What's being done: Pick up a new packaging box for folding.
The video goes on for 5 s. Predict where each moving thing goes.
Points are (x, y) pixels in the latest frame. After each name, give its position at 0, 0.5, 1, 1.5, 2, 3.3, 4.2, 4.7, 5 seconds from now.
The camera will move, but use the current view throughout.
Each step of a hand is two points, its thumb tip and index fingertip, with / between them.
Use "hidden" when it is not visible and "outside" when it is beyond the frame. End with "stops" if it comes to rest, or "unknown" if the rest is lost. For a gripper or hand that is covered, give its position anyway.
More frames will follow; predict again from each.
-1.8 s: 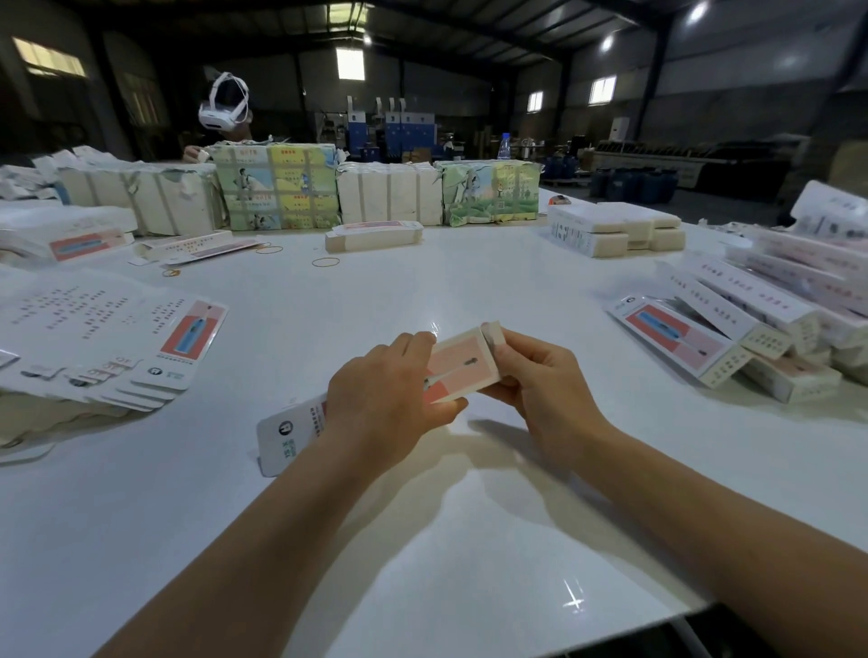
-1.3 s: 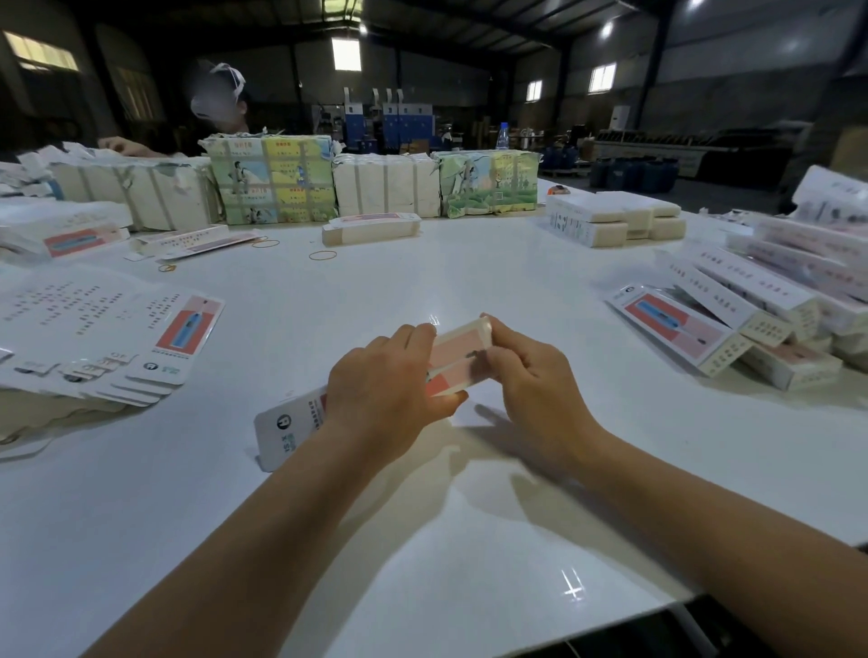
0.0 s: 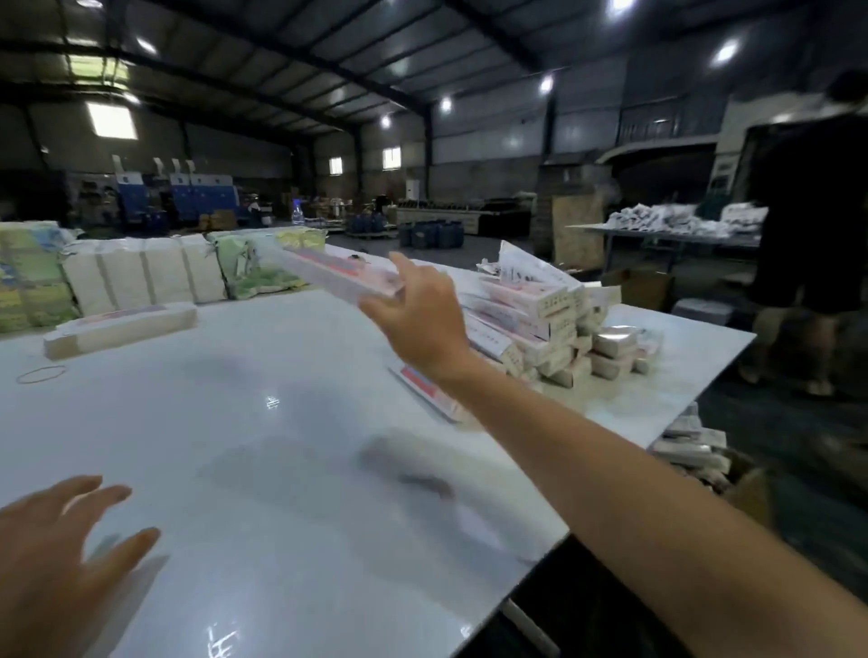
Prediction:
white and pink toothbrush box: (339, 273) (516, 276) (472, 290) stops
white and pink toothbrush box: outside outside outside outside outside (78, 555) (6, 598) (23, 564) (21, 574)
right hand: (364, 289)/(388, 253) (536, 275)/(542, 263) (228, 489)/(227, 481) (233, 496)/(222, 492) (235, 502)/(222, 505) (262, 443)/(262, 395) (195, 527)/(176, 509) (235, 448)/(252, 420) (227, 472)/(206, 461)

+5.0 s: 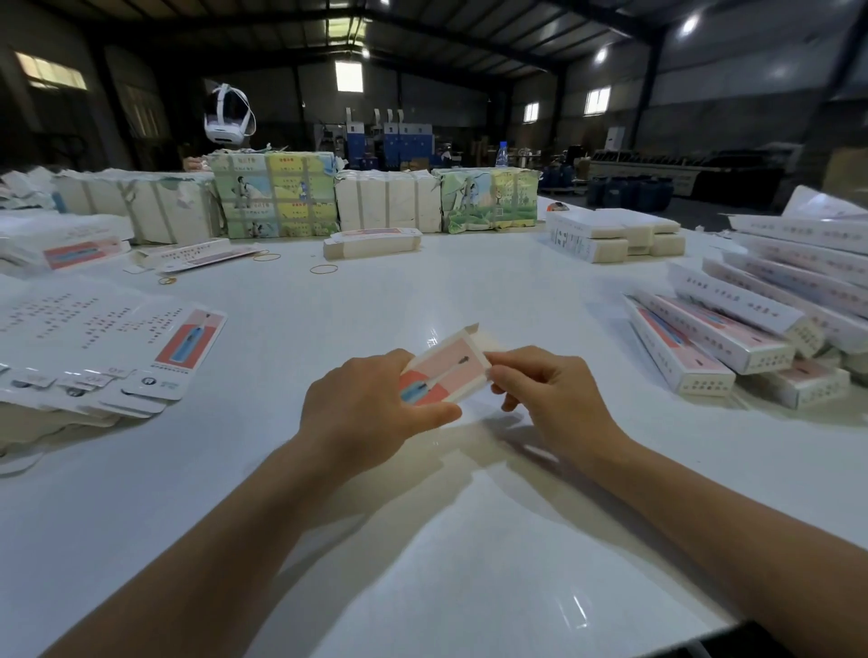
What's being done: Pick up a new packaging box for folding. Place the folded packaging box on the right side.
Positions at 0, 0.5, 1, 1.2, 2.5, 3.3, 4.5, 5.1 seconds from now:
white and pink toothbrush box: (404, 389) (403, 407) (410, 394) (421, 396) (390, 408) (377, 403) (866, 205) hidden
left hand: (455, 400)/(420, 362) (459, 417)/(428, 380) (470, 402)/(435, 366) (483, 404)/(446, 371) (476, 399)/(444, 339) (467, 394)/(432, 333) (441, 411)/(431, 397) (423, 399)/(424, 400)
right hand: (492, 370)/(478, 354) (486, 386)/(463, 367) (486, 366)/(523, 323) (500, 366)/(482, 347) (512, 363)/(475, 366) (463, 417)/(470, 301) (857, 170)/outside (488, 385)/(477, 385)

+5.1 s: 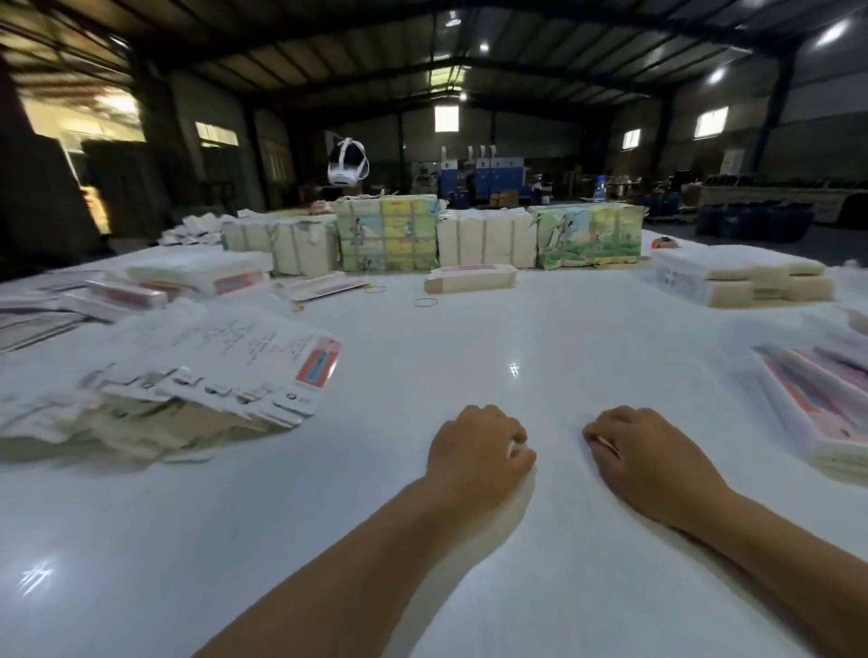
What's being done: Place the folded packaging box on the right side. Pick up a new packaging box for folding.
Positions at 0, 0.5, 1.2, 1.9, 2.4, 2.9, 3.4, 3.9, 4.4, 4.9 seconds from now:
white and pink toothbrush box: (298, 366) (298, 363) (435, 361) (532, 437) (508, 437) (508, 424) (501, 422) (510, 432) (514, 434) (517, 434)
left hand: (526, 439)/(525, 440) (327, 380)/(262, 356) (406, 339)/(411, 335) (589, 465)/(536, 386) (567, 444)/(517, 376) (559, 431)/(527, 381) (559, 441)/(530, 386) (570, 456)/(545, 398) (574, 453)/(545, 397) (583, 452)/(548, 397)
right hand: (592, 432)/(579, 430) (589, 438)/(575, 433) (593, 418)/(582, 393) (608, 404)/(603, 378) (594, 416)/(592, 401) (596, 437)/(591, 404) (627, 394)/(621, 380) (599, 402)/(610, 354) (608, 405)/(599, 380) (601, 409)/(595, 384)

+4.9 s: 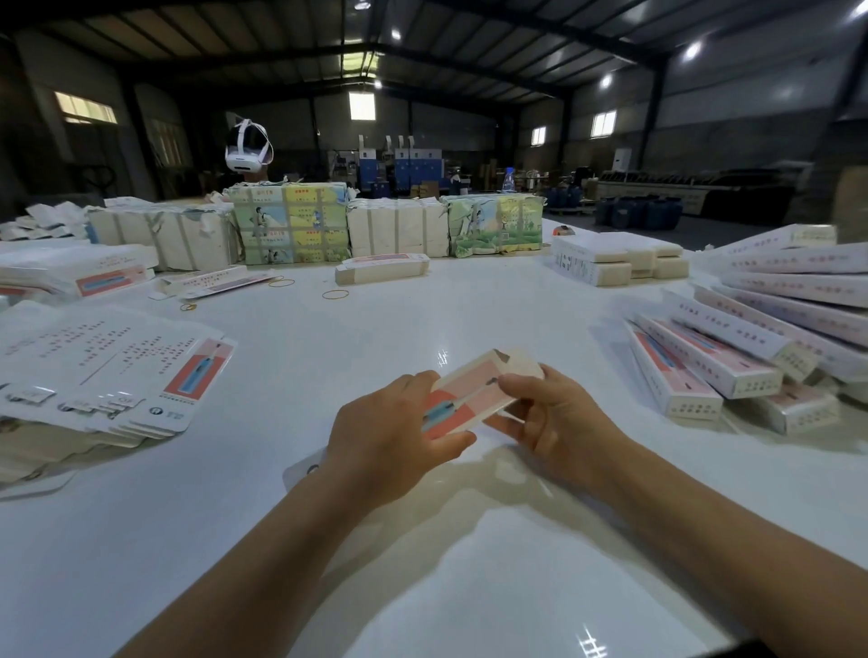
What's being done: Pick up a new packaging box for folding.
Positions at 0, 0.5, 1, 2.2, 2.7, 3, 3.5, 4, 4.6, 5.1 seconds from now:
white and pink toothbrush box: (411, 418) (390, 427) (379, 426) (371, 438) (358, 433) (369, 447) (713, 315) (707, 325) stops
white and pink toothbrush box: (176, 380) (176, 380) (176, 380) (176, 380) (176, 380) (176, 380) (176, 380) (176, 380) (176, 380) (160, 371)
left hand: (476, 428)/(445, 379) (467, 420)/(435, 358) (464, 436)/(428, 373) (477, 410)/(420, 379) (469, 409)/(421, 352) (470, 459)/(450, 393) (420, 430)/(416, 401) (423, 424)/(422, 408) (311, 359)/(294, 354) (165, 383)/(100, 355)
right hand: (491, 386)/(489, 363) (489, 372)/(463, 390) (482, 384)/(463, 374) (477, 393)/(460, 368) (465, 412)/(444, 365) (445, 452)/(435, 381) (718, 336)/(733, 323) (592, 332)/(588, 308) (463, 411)/(455, 412) (462, 411)/(454, 411)

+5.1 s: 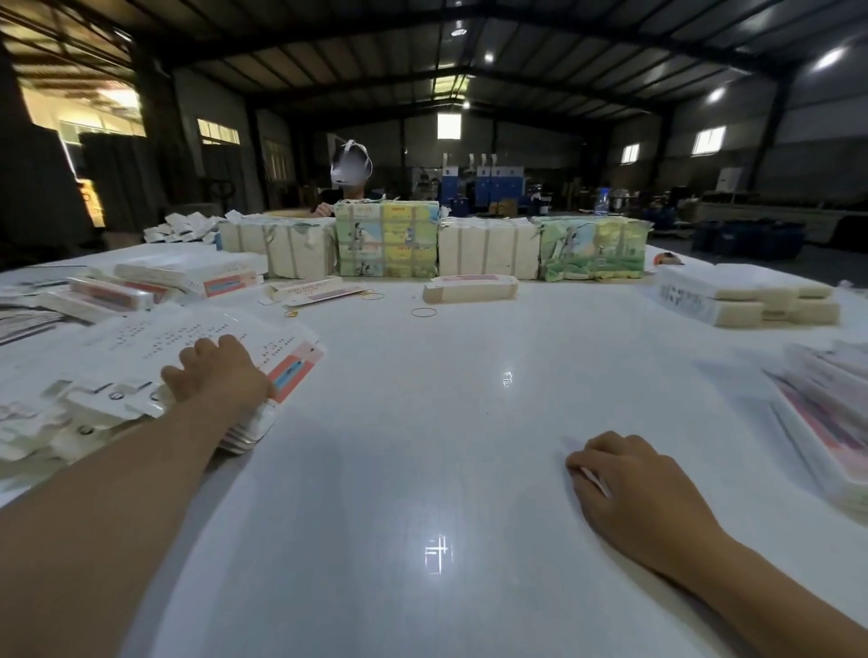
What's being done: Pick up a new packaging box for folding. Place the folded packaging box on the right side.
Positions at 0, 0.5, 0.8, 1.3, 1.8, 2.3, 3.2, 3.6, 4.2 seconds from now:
white and pink toothbrush box: (269, 377) (491, 427) (513, 487) (498, 484) (477, 457) (479, 459) (484, 444) (482, 451) (487, 466)
left hand: (273, 389)/(223, 357) (449, 398)/(451, 392) (470, 461)/(477, 454) (586, 517)/(554, 411) (576, 475)/(514, 380) (554, 479)/(527, 406) (551, 480)/(508, 404) (548, 489)/(504, 411) (565, 501)/(517, 424)
right hand: (572, 463)/(558, 460) (621, 401)/(637, 373) (612, 439)/(608, 425) (609, 428)/(607, 402) (595, 429)/(579, 403) (573, 481)/(555, 458) (605, 432)/(588, 406) (600, 439)/(621, 377) (594, 443)/(573, 439)

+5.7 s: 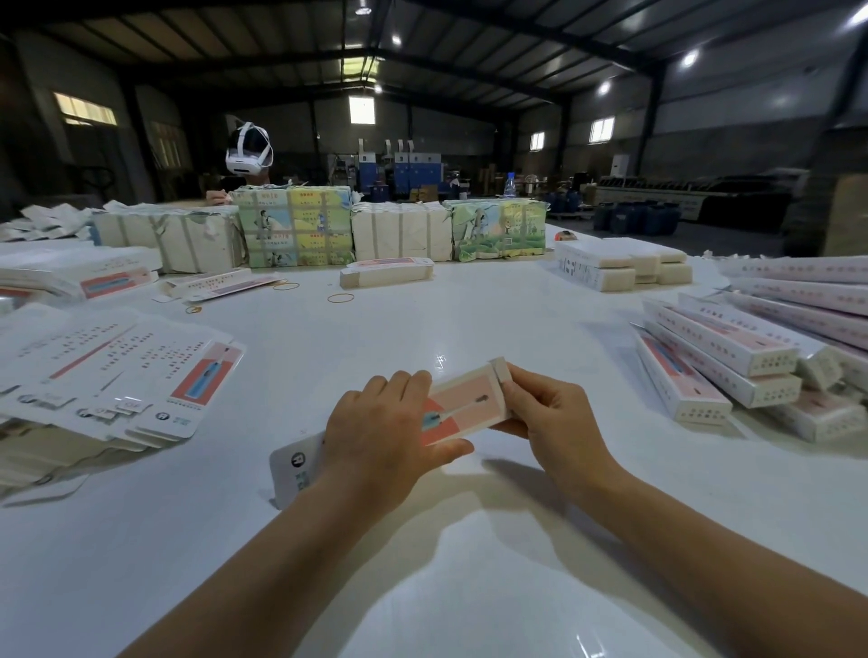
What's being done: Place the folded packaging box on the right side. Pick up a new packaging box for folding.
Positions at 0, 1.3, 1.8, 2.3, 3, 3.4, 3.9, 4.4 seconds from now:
white and pink toothbrush box: (393, 429) (380, 433) (529, 295) (718, 302) stops
white and pink toothbrush box: (183, 384) (183, 384) (183, 384) (183, 384) (183, 384) (173, 377) (160, 382) (227, 357)
left hand: (466, 442)/(417, 397) (458, 434)/(425, 377) (408, 409)/(393, 366) (403, 418)/(401, 405) (360, 393)/(351, 381) (178, 401)/(90, 378) (154, 407)/(87, 383) (189, 338)/(195, 329)
right hand: (498, 373)/(474, 370) (467, 441)/(467, 339) (558, 332)/(580, 304) (752, 329)/(763, 304) (458, 422)/(447, 421) (465, 423)/(452, 425) (472, 423)/(458, 429) (474, 425)/(460, 431)

